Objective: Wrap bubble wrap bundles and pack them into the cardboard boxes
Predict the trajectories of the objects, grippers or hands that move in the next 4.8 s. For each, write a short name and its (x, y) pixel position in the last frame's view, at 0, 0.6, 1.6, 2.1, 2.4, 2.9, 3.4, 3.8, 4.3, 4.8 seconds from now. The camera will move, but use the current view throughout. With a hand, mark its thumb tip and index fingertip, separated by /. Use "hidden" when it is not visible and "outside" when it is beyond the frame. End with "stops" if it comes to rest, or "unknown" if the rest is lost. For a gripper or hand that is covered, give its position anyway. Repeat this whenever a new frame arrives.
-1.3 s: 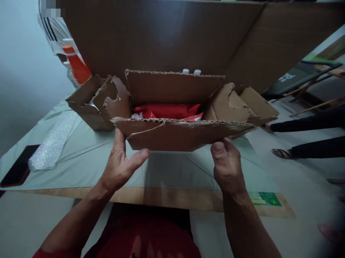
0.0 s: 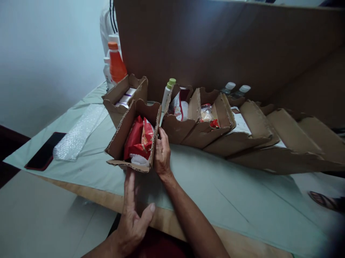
cardboard box with red snack packets: (137, 138) (150, 115) (149, 107) stops
cardboard box with white and purple packs: (124, 99) (124, 99) (117, 123) (118, 146) (146, 150) (187, 145) stops
long bubble wrap strip: (80, 133) (80, 133) (80, 133) (80, 133) (80, 133) (80, 133) (78, 130) (77, 130) (161, 186) (187, 194)
left hand: (149, 202)/(130, 173) (166, 148)/(150, 129) (119, 138)/(119, 141) (62, 136)/(67, 125) (111, 155)/(115, 143) (161, 155)/(153, 138) (80, 154)/(77, 147) (76, 150)/(78, 150) (169, 204)/(174, 190) (156, 182)/(164, 179)
right hand: (159, 140)/(157, 126) (170, 144)/(162, 142) (164, 143)/(159, 141) (163, 157)/(157, 151) (184, 164)/(177, 153) (226, 163)/(212, 150) (203, 177)/(203, 171) (194, 183)/(192, 177) (191, 192)/(193, 176) (169, 188)/(162, 181)

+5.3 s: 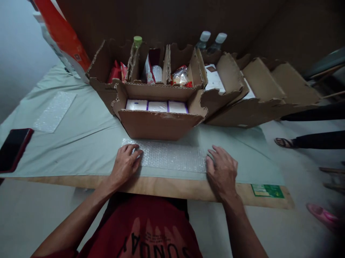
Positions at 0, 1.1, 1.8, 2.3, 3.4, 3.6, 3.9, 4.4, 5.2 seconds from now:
long bubble wrap strip: (167, 156) (159, 164) (162, 164) (129, 187) (92, 153) (97, 151) (91, 154) (86, 157) (92, 162)
left hand: (139, 156)/(145, 152) (135, 159)/(136, 145) (126, 155)/(128, 144) (100, 142)/(98, 129) (107, 161)/(105, 144) (108, 161)/(104, 145) (105, 172)/(108, 159) (106, 172)/(110, 162) (107, 160)/(105, 151)
right hand: (206, 156)/(204, 150) (185, 156)/(184, 145) (198, 157)/(195, 149) (167, 188)/(163, 170) (127, 175)/(123, 163) (124, 176)/(117, 170) (122, 166)/(118, 164) (121, 165)/(115, 163) (119, 168)/(115, 160)

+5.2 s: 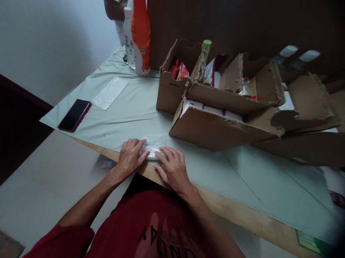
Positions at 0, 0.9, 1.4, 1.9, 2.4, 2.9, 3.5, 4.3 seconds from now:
long bubble wrap strip: (153, 149) (176, 175) (186, 156) (180, 157) (201, 170) (199, 167) (171, 158) (185, 163)
left hand: (145, 150)/(145, 142) (173, 176)/(172, 160) (185, 156)/(174, 142) (162, 147)/(161, 127) (162, 166)/(159, 166) (174, 160)/(177, 155) (159, 153)/(161, 140) (160, 152)/(156, 155)
right hand: (157, 161)/(155, 152) (187, 175)/(184, 172) (196, 167)/(196, 164) (200, 160)/(197, 162) (259, 184)/(260, 181) (243, 182)/(241, 179) (181, 165)/(177, 160) (216, 175)/(216, 174)

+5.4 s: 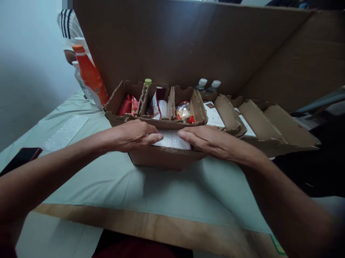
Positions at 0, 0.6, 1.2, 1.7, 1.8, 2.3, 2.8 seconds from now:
cardboard box with white and purple packs: (168, 146) (168, 146) (174, 158) (219, 150) (181, 166) (68, 146) (97, 109)
long bubble wrap strip: (171, 140) (161, 139) (172, 149) (214, 143) (177, 162) (67, 142) (97, 102)
left hand: (160, 137)/(148, 146) (126, 156)/(121, 135) (133, 178)/(124, 146) (152, 167)/(147, 127) (133, 186)/(126, 155) unknown
right hand: (179, 132)/(192, 147) (202, 156)/(204, 141) (211, 188)/(215, 159) (255, 182)/(256, 155) (220, 194)/(228, 168) (99, 137)/(102, 124) (121, 160)/(116, 156)

